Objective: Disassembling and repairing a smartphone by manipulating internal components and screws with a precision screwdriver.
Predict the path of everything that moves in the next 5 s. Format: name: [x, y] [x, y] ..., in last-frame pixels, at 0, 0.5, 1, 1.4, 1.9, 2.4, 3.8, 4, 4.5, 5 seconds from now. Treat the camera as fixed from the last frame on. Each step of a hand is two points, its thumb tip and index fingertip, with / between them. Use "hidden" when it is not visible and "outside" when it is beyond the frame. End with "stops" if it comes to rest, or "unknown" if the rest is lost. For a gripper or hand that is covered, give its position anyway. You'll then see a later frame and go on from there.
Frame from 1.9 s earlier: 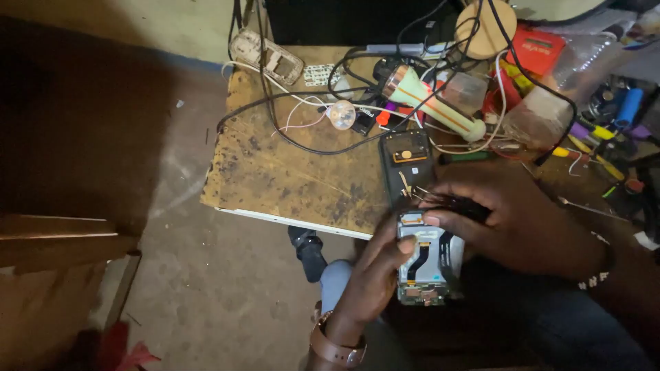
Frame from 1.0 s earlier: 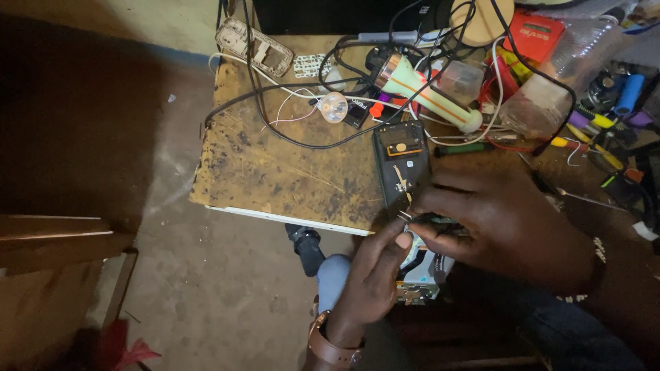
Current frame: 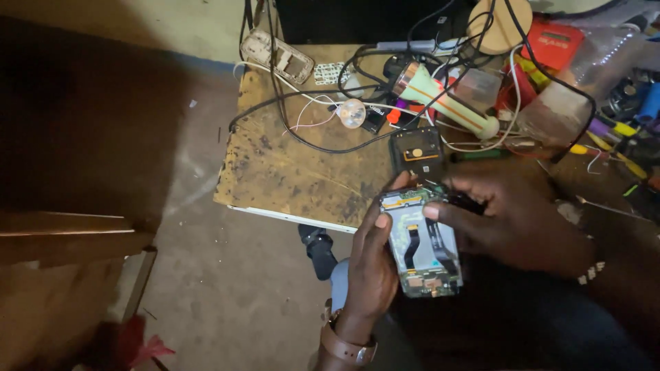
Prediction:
opened smartphone with exposed circuitry: [423, 242] [445, 250] [442, 248] [441, 244] [446, 235] [448, 232] [413, 261] [412, 261] [364, 238] [378, 240]
black tweezers: [459, 198] [467, 197] [466, 197] [465, 192] [475, 175] [478, 170] [459, 204] [481, 191] [516, 172] hidden
left hand: [386, 214]/[401, 174] [392, 229]/[395, 213] [395, 228]/[395, 213] [402, 230]/[397, 203] [425, 249]/[395, 171] [437, 261]/[394, 166] [402, 230]/[414, 181] [405, 236]/[421, 180] [338, 222]/[342, 174] [355, 222]/[360, 174]
right hand: [427, 209]/[419, 202] [436, 210]/[414, 206] [436, 210]/[415, 199] [436, 207]/[416, 193] [448, 196]/[441, 207] [451, 191]/[438, 189] [429, 222]/[421, 207] [471, 180]/[458, 168] [520, 183]/[506, 181] [496, 203]/[498, 184]

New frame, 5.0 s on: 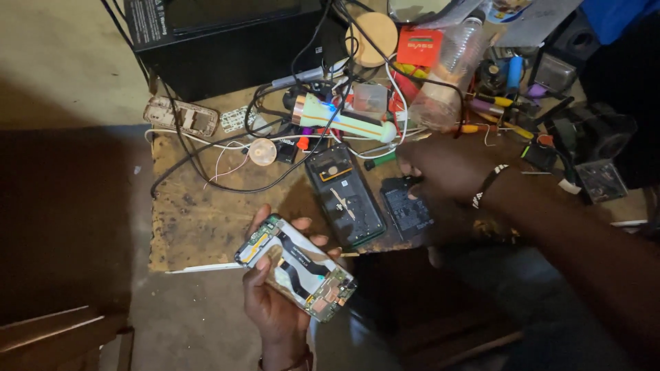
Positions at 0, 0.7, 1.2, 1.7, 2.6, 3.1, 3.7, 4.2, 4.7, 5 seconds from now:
opened smartphone with exposed circuitry: [297, 268] [331, 274] [347, 280] [352, 281] [354, 280] [345, 282] stops
small black plastic phone cover plate: [411, 181] [375, 178] [350, 226] [322, 246] [324, 238] [324, 241] [328, 237] [326, 237] stops
left hand: [267, 259]/[268, 209] [290, 247]/[321, 205] [294, 240]/[359, 223] [303, 240]/[363, 233] [304, 241]/[355, 226] [289, 242]/[344, 208] [293, 243]/[323, 197] [288, 246]/[320, 202] [293, 241]/[332, 201] [287, 244]/[335, 201]
right hand: [416, 195]/[413, 178] [386, 181]/[382, 180] [349, 219]/[339, 213] [339, 243]/[311, 226] [342, 248]/[324, 227] [343, 252]/[332, 235] [346, 233]/[354, 239] [342, 237]/[347, 243] [349, 239]/[330, 216] [350, 245]/[334, 221]

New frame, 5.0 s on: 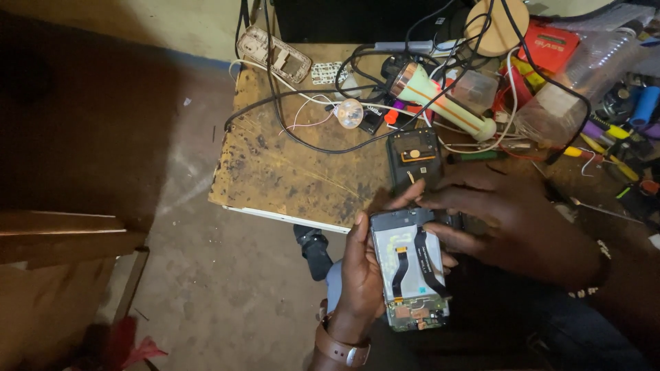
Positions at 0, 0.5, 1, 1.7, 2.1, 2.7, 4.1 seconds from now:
small black plastic phone cover plate: [401, 218] [437, 197] [424, 275] [419, 274] [417, 277] [423, 271] [412, 207]
left hand: [364, 213]/[420, 185] [370, 216]/[424, 186] [378, 221]/[409, 194] [385, 219]/[432, 188] [388, 219]/[430, 192] [393, 232]/[422, 193] [381, 239]/[435, 223]
right hand: [430, 233]/[421, 204] [463, 199]/[452, 200] [428, 268]/[428, 270] [421, 269]/[426, 271] [422, 268]/[427, 271] [433, 261]/[432, 262] [444, 218]/[427, 188]

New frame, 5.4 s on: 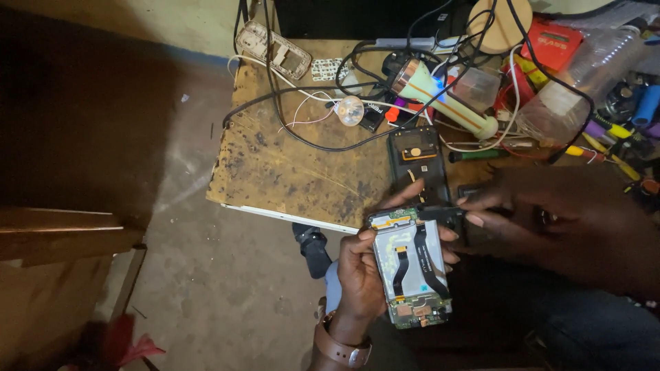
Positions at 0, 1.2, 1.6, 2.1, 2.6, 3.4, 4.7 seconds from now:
small black plastic phone cover plate: [441, 214] [435, 212] [441, 205] [476, 208] [456, 213] [447, 212] [401, 220]
left hand: [376, 233]/[420, 182] [375, 230]/[422, 184] [415, 237]/[406, 174] [419, 235]/[423, 188] [419, 235]/[415, 193] [403, 237]/[412, 190] [366, 231]/[411, 188]
right hand: [474, 222]/[471, 207] [465, 228]/[455, 204] [474, 198]/[464, 188] [483, 191]/[461, 193] [427, 232]/[442, 214] [422, 224]/[437, 213] [424, 228]/[420, 207]

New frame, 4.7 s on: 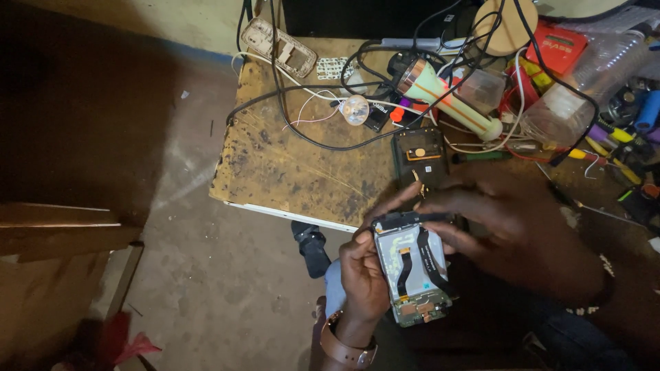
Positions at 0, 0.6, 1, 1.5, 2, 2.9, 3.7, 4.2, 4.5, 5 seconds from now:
small black plastic phone cover plate: [404, 221] [407, 224] [406, 225] [401, 221] [404, 223] [399, 231] [398, 225] [399, 227] [408, 225] [416, 230]
left hand: [369, 231]/[414, 189] [368, 230]/[416, 192] [367, 230]/[408, 195] [389, 222]/[413, 187] [387, 226]/[407, 182] [391, 231]/[421, 205] [385, 227]/[417, 190] [368, 232]/[424, 189] [371, 229]/[423, 188] [379, 227]/[405, 174]
right hand: [427, 229]/[423, 208] [427, 240]/[421, 214] [421, 240]/[416, 215] [423, 240]/[412, 209] [434, 223]/[434, 225] [431, 235]/[434, 239] [421, 225]/[428, 236] [418, 218]/[400, 220] [410, 242]/[394, 221] [408, 247]/[433, 244]

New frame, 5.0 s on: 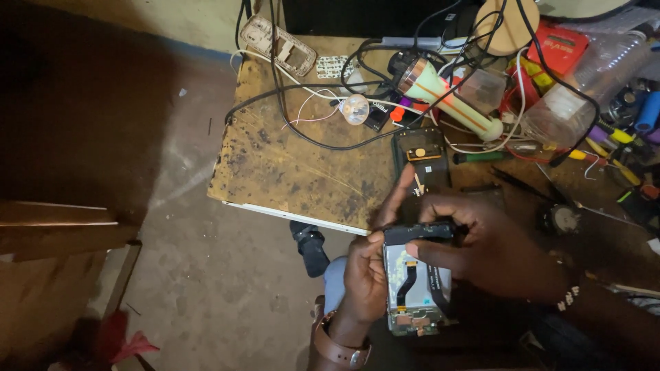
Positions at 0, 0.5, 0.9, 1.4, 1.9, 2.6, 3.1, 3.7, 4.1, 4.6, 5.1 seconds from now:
opened smartphone with exposed circuitry: [418, 278] [432, 257] [431, 257] [422, 253] [421, 253] [414, 253] [423, 250] [439, 251] [456, 260] [465, 266] [464, 267]
small black plastic phone cover plate: [418, 232] [436, 212] [434, 215] [423, 212] [421, 214] [412, 217] [419, 208] [427, 196] [431, 211] stops
left hand: [380, 229]/[407, 175] [411, 226]/[422, 190] [409, 225]/[423, 199] [398, 220]/[409, 187] [405, 223]/[406, 191] [419, 228]/[414, 209] [407, 222]/[413, 188] [398, 224]/[404, 191] [406, 232]/[410, 213] [414, 238]/[412, 226] [407, 236]/[408, 223]
right hand: [409, 249]/[434, 246] [421, 223]/[445, 223] [419, 229]/[443, 219] [443, 226]/[437, 213] [435, 230]/[429, 215] [434, 235]/[419, 230] [445, 223]/[433, 211] [450, 192]/[443, 210] [451, 200]/[445, 215] [454, 207]/[453, 221] [453, 206]/[445, 216]

